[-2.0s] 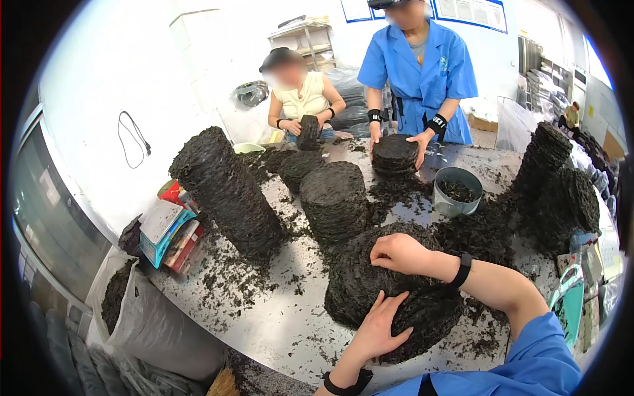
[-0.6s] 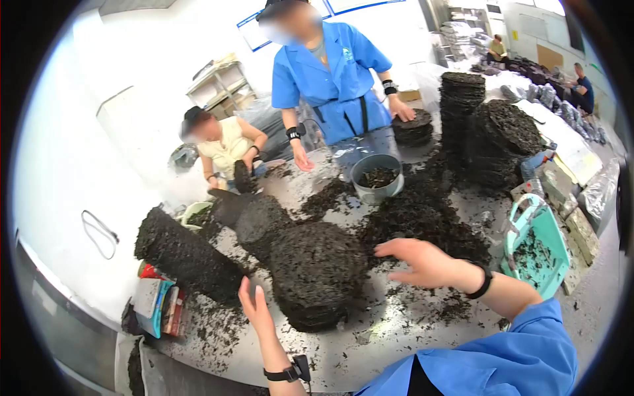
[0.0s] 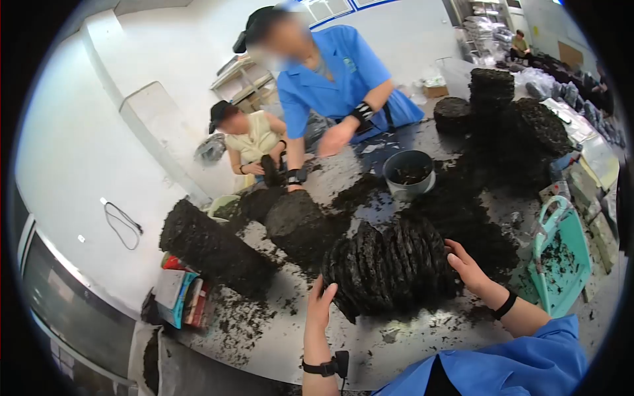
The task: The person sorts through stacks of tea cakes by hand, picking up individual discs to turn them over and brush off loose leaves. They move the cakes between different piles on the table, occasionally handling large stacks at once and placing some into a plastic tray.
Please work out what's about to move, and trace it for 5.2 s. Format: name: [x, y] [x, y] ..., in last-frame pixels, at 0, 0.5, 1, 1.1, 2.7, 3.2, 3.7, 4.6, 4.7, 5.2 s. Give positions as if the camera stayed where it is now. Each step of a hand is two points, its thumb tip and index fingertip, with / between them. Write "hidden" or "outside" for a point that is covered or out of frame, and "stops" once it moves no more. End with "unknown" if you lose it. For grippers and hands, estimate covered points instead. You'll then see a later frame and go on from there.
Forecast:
stack of dark tea cakes: [389, 269] [379, 295] [360, 302] [361, 303] hidden [472, 154] [463, 139] stops
round dark tea cake: hidden hidden hidden hidden hidden hidden hidden [573, 280] [576, 282] [573, 177]
left hand: [333, 284]/[325, 273] [328, 313]/[317, 299] [313, 325]/[322, 316] [316, 326]/[326, 315] unknown
right hand: [440, 263]/[441, 242] [423, 279]/[425, 258] [400, 312]/[413, 274] [396, 319]/[410, 275] unknown

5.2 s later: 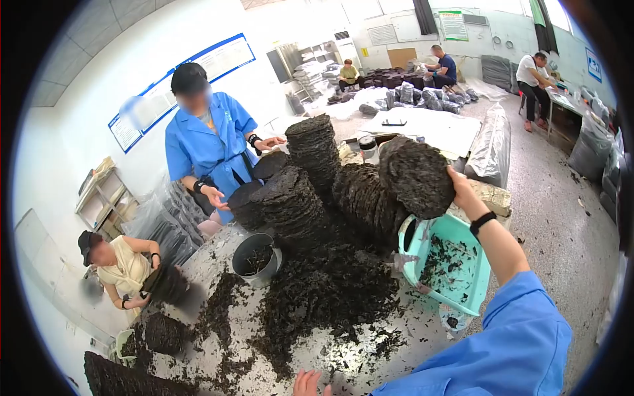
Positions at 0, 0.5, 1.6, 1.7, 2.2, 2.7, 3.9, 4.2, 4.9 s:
tall stack of dark tea cakes: [367, 201] [367, 201] [349, 175] [345, 177] [346, 174] [344, 173] [334, 174] stops
round dark tea cake: [416, 178] [399, 187] [347, 144] hidden hidden hidden hidden hidden hidden
left hand: [327, 388]/[316, 374] [341, 362]/[327, 343] [332, 187]/[331, 190] [338, 199]/[331, 202] [353, 210]/[342, 214] [352, 211]/[344, 217] outside outside outside
right hand: [448, 166]/[440, 172] [415, 171]/[411, 180] [364, 142]/[363, 149] [354, 138]/[357, 146] [357, 131]/[368, 139] [365, 161]/[371, 171] [362, 352]/[340, 341] outside outside

